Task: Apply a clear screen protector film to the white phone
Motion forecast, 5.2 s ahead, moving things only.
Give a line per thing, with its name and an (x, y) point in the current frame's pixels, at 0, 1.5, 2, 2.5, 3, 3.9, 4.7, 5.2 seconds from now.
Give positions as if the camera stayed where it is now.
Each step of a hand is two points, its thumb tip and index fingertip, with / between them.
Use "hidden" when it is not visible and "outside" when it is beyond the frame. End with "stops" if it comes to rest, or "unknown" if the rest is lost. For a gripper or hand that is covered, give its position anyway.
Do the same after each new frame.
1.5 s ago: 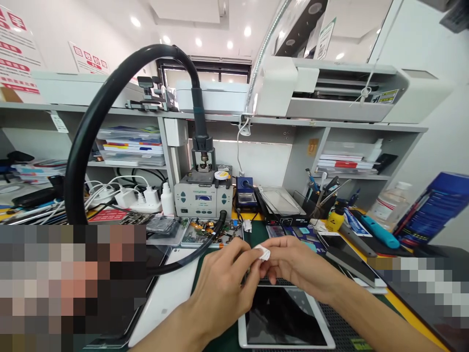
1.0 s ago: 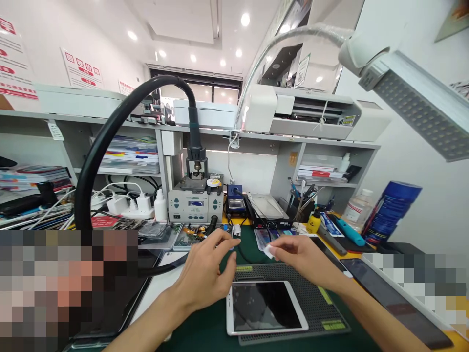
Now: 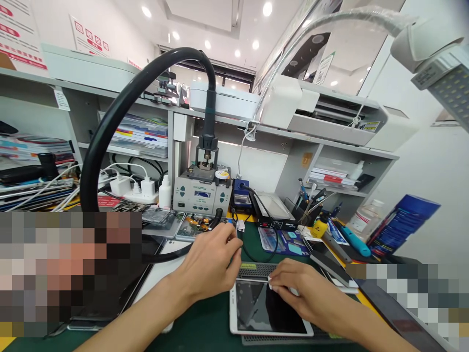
small white cleaning wipe: (270, 282) (259, 284) (243, 271) (267, 286) (233, 283) (227, 281) (227, 325) (243, 328)
left hand: (239, 250)/(242, 249) (234, 250)/(231, 256) (231, 246)/(228, 251) (231, 249)/(227, 254) (226, 249)/(224, 253) (228, 251)/(224, 254) (230, 252)/(225, 253) (231, 252)/(229, 252)
right hand: (274, 284)/(268, 292) (268, 285)/(259, 297) (247, 270)/(240, 280) (270, 286)/(266, 296) (237, 278)/(232, 291) (234, 277)/(232, 293) (231, 316)/(230, 333) (252, 320)/(248, 335)

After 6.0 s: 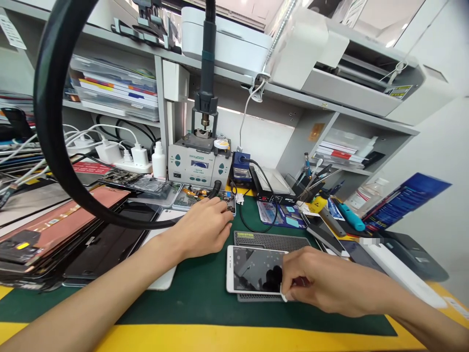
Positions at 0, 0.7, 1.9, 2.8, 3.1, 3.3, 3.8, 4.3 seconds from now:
small white cleaning wipe: (284, 296) (241, 287) (288, 279) (295, 279) (291, 287) (303, 306) (289, 296) (305, 289)
right hand: (298, 290)/(293, 308) (250, 286)/(252, 296) (291, 278)/(295, 283) (303, 279)/(302, 285) (302, 286)/(300, 296) (316, 302)/(316, 316) (297, 293)/(296, 304) (309, 287)/(307, 296)

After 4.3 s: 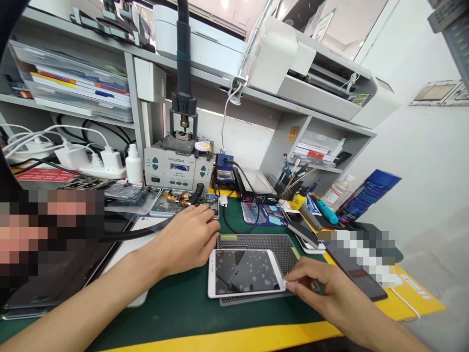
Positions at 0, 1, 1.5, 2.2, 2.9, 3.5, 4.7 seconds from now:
small white cleaning wipe: (286, 285) (269, 252) (240, 251) (205, 256) (203, 293) (220, 296) (284, 281)
left hand: (217, 232)/(215, 235) (217, 233)/(213, 237) (213, 226)/(210, 230) (208, 224)/(205, 227) (210, 225)/(205, 228) (210, 226)/(205, 229) (217, 236)/(214, 241)
right hand: (289, 282)/(287, 291) (270, 249)/(270, 257) (243, 248)/(242, 259) (211, 252)/(213, 266) (209, 290)/(203, 303) (227, 296)/(228, 313) (286, 279)/(289, 293)

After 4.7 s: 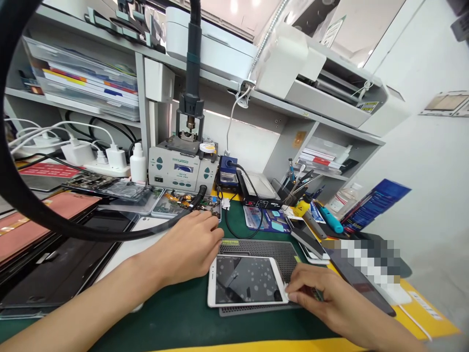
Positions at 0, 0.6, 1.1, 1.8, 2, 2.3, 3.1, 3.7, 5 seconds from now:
small white cleaning wipe: (287, 292) (275, 262) (267, 259) (221, 256) (212, 256) (206, 262) (204, 308) (254, 304) (283, 273)
left hand: (219, 241)/(215, 246) (219, 244)/(212, 251) (218, 239)/(213, 246) (210, 232)/(207, 236) (210, 231)/(206, 235) (209, 230)/(205, 233) (212, 232)/(207, 234) (214, 235)/(208, 239) (219, 241)/(217, 247)
right hand: (289, 291)/(292, 305) (277, 258)/(278, 268) (268, 254)/(268, 266) (227, 253)/(223, 264) (218, 253)/(214, 263) (215, 258)/(212, 269) (213, 308)/(205, 322) (264, 302)/(260, 319) (288, 270)/(283, 278)

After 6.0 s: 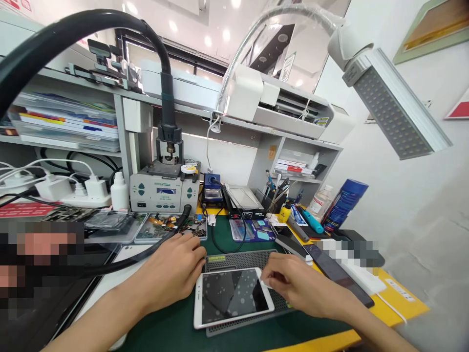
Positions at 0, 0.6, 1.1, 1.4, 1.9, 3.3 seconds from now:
small white cleaning wipe: (262, 280) (249, 299) (258, 296) (246, 303) (224, 315) (210, 300)
left hand: (202, 258)/(202, 266) (204, 260)/(202, 267) (203, 261)/(198, 269) (203, 261)/(198, 270) (203, 260)/(199, 267) (197, 258)/(192, 262)
right hand: (269, 279)/(267, 290) (258, 296)/(255, 313) (266, 291)/(266, 310) (256, 300)/(259, 319) (236, 316)/(237, 333) (218, 294)/(219, 312)

